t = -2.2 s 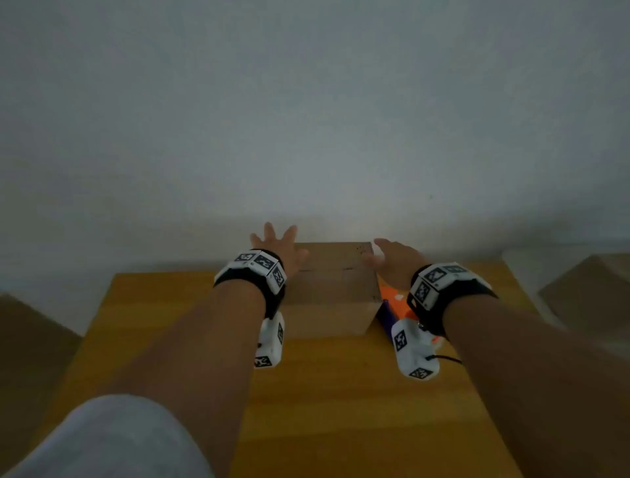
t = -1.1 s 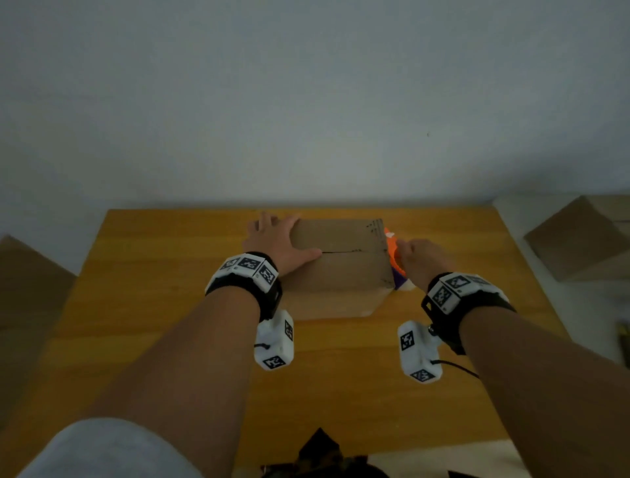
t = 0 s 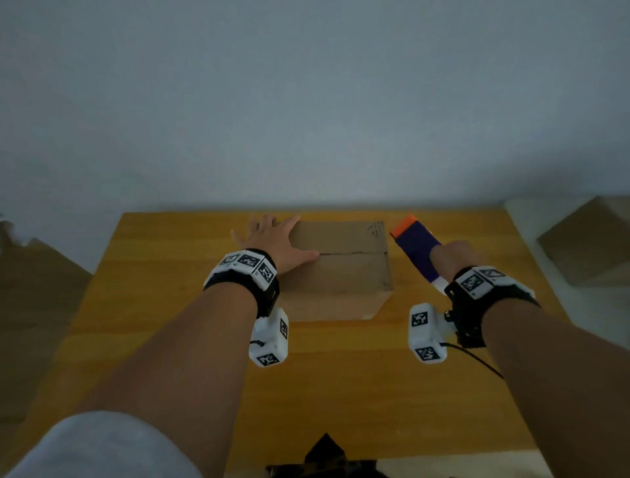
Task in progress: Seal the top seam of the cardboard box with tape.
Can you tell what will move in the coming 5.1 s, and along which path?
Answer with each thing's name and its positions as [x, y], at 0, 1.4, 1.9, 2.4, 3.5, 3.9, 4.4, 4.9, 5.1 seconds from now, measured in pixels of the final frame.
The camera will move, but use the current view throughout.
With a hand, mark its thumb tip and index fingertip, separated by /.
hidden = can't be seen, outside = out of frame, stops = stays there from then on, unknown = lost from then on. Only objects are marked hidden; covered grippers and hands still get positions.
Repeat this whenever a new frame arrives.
brown cardboard box: [330, 268] [307, 280] [307, 280] [307, 280] [318, 280] [314, 280] [317, 280] [323, 281] [322, 280]
orange and purple tape dispenser: [421, 250] [308, 209] [302, 212] [328, 218] [318, 238] stops
left hand: [320, 252]/[297, 216] [254, 215]/[262, 208] [242, 220]/[250, 221] [224, 239]/[221, 248] [252, 265]/[261, 273] [261, 240]/[254, 253] [268, 236]/[263, 245] [270, 227]/[263, 234] [271, 228]/[264, 233]
right hand: [439, 256]/[440, 269] [317, 233]/[320, 196] [317, 230]/[314, 204] [346, 236]/[340, 211] [328, 251]/[321, 228] [327, 252]/[323, 228] [320, 245]/[300, 211] [322, 246]/[299, 213] [326, 249]/[302, 217]

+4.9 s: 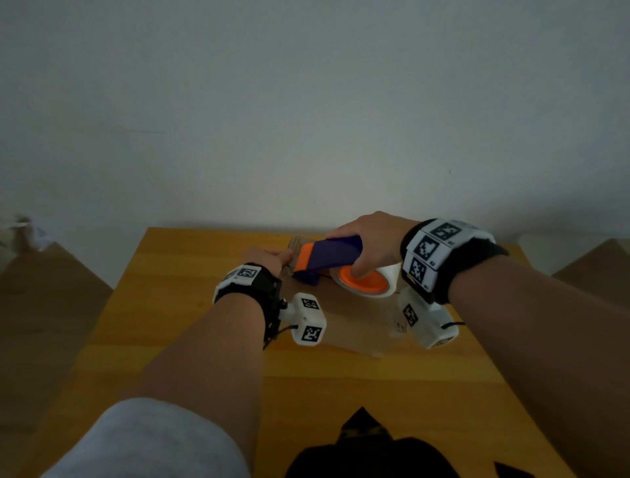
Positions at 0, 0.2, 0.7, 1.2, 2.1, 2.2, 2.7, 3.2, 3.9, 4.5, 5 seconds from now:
brown cardboard box: [345, 306] [344, 305] [341, 298] [345, 301] [300, 273] [300, 273] [302, 276] [305, 276] [310, 274] [302, 268] [310, 271]
orange and purple tape dispenser: [340, 260] [344, 262] [396, 276] [396, 278] [338, 241] [339, 242] [343, 247] [358, 255] [397, 265] [398, 267] [431, 278]
left hand: [294, 250]/[286, 255] [295, 250]/[286, 254] [293, 249]/[284, 254] [336, 267]/[305, 266] [274, 229]/[268, 205] [289, 235]/[286, 210] [303, 244]/[309, 220] [305, 247]/[309, 222] [327, 255]/[314, 222] [349, 261]/[347, 232] [351, 260]/[347, 233]
right hand: [347, 272]/[325, 239] [352, 275]/[328, 242] [404, 287]/[375, 251] [400, 287]/[376, 252] [334, 250]/[330, 236] [336, 251]/[329, 234] [348, 255]/[326, 227] [364, 266]/[338, 232] [400, 271]/[375, 239] [411, 286]/[385, 252] [445, 296]/[413, 253]

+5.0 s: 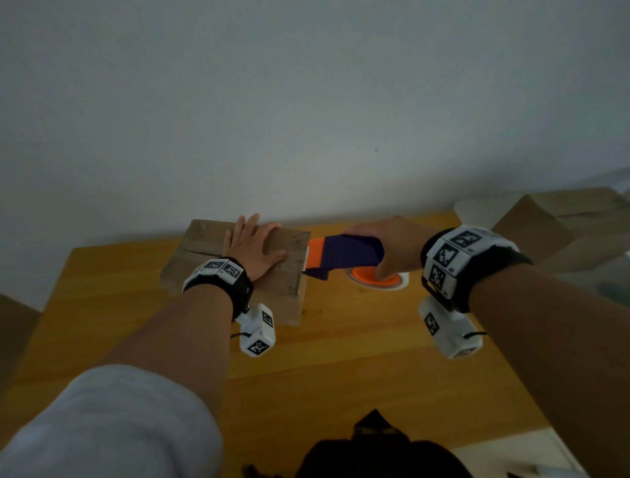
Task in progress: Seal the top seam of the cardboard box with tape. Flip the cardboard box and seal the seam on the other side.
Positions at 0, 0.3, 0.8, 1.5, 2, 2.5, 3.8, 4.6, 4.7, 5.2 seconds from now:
brown cardboard box: [239, 269] [245, 269] [244, 268] [238, 268] [239, 267] [238, 265] [244, 261] [251, 310] [250, 310] [269, 302]
orange and purple tape dispenser: [352, 257] [381, 259] [368, 264] [319, 258] [329, 275] [316, 286] [288, 282] stops
left hand: [285, 251]/[279, 224] [285, 250]/[278, 224] [285, 249]/[276, 223] [283, 251]/[278, 225] [283, 248]/[275, 222] [255, 237]/[252, 217] [208, 246]/[190, 208] [248, 272]/[230, 251] [248, 265]/[231, 226] [253, 257]/[240, 243]
right hand: [368, 272]/[336, 236] [391, 274]/[361, 237] [375, 280]/[349, 251] [341, 271]/[328, 260] [335, 284]/[351, 268] [342, 306]/[341, 265] [315, 240]/[314, 254] [292, 260]/[301, 245] [288, 260]/[297, 246] [334, 266]/[347, 280]

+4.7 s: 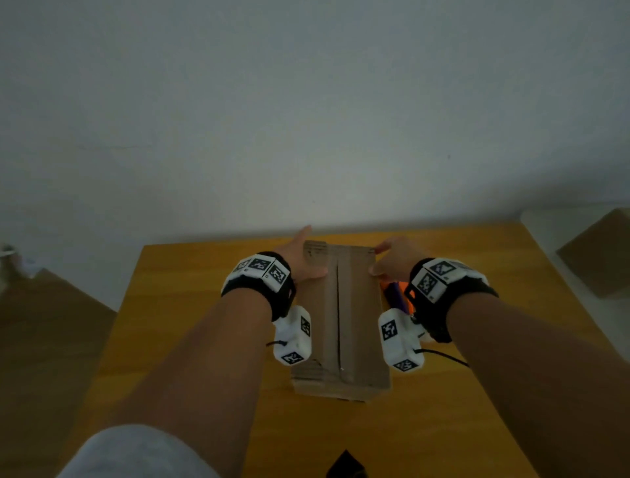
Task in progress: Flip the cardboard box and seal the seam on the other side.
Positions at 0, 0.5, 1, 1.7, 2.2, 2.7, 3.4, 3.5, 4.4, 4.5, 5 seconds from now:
brown cardboard box: [341, 319] [358, 313] [357, 309] [364, 322] [364, 322] [364, 322] [357, 315] [358, 315] [361, 314] stops
orange and purple tape dispenser: [400, 298] [400, 298] [413, 295] [454, 211] [406, 221] [418, 214] [425, 212] [424, 211] [408, 213] stops
left hand: [331, 272]/[308, 231] [332, 264]/[313, 248] [331, 263]/[313, 244] [353, 190]/[364, 201] [326, 215]/[326, 217] [306, 233]/[302, 237] [307, 239]/[298, 242] [309, 241]/[304, 245] [304, 247]/[305, 248] [305, 247]/[303, 247] [334, 236]/[323, 240]
right hand: [369, 269]/[374, 254] [412, 276]/[426, 292] [399, 321]/[407, 306] [432, 204]/[441, 211] [384, 244]/[391, 217] [418, 241]/[413, 212] [419, 232]/[421, 212] [416, 231]/[419, 210] [411, 231]/[413, 206] [412, 230]/[414, 208] [406, 226]/[410, 206]

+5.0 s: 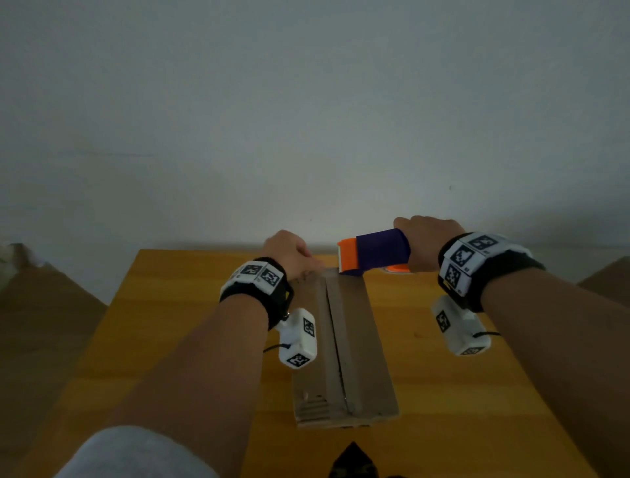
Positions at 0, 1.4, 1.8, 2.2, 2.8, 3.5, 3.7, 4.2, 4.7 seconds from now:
orange and purple tape dispenser: [378, 251] [439, 253] [423, 258] [396, 260] [382, 256] [405, 296] [411, 284] [395, 303] [390, 319]
left hand: [320, 261]/[308, 264] [333, 265]/[318, 273] [333, 266]/[319, 275] [332, 268]/[319, 278] [333, 267]/[321, 278] [333, 268]/[318, 282] [335, 268]/[318, 282] [321, 266]/[315, 267] [314, 261]/[312, 262]
right hand: [394, 258]/[400, 237] [453, 263]/[443, 245] [438, 265]/[431, 246] [409, 264]/[410, 264] [397, 232]/[403, 235] [404, 279]/[411, 280] [416, 302]/[427, 284] [397, 336]/[411, 305] [385, 248]/[386, 254]

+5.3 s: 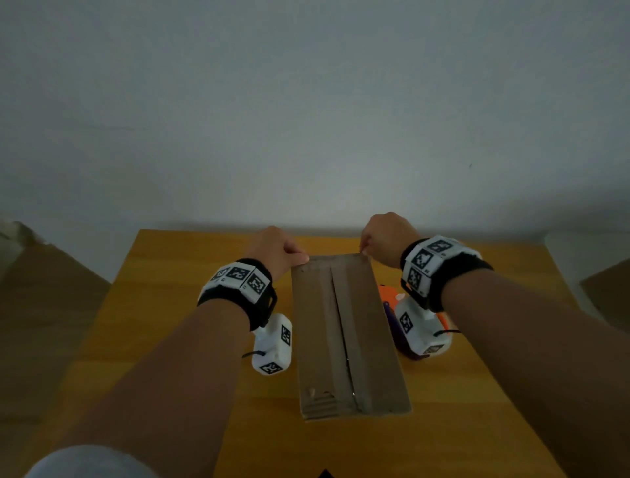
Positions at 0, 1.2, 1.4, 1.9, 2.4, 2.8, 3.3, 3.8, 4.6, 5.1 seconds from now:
brown cardboard box: [345, 335] [347, 333] [348, 333] [348, 334] [349, 336] [345, 339] [345, 340] [346, 341] [345, 347] [318, 340]
left hand: [307, 255]/[306, 257] [340, 261]/[335, 251] [340, 260]/[335, 252] [340, 263]/[335, 253] [336, 257]/[329, 253] [299, 257]/[297, 263] [290, 264]/[291, 268] [307, 261]/[294, 267] [337, 281]/[330, 259] [293, 270]/[319, 243]
right hand: [362, 246]/[362, 250] [382, 272]/[373, 269] [389, 265]/[379, 267] [360, 261]/[373, 267] [360, 260]/[374, 270] [361, 261]/[375, 277] [361, 263]/[373, 277] [364, 266]/[375, 276] [383, 278]/[389, 307] [380, 291]/[388, 319]

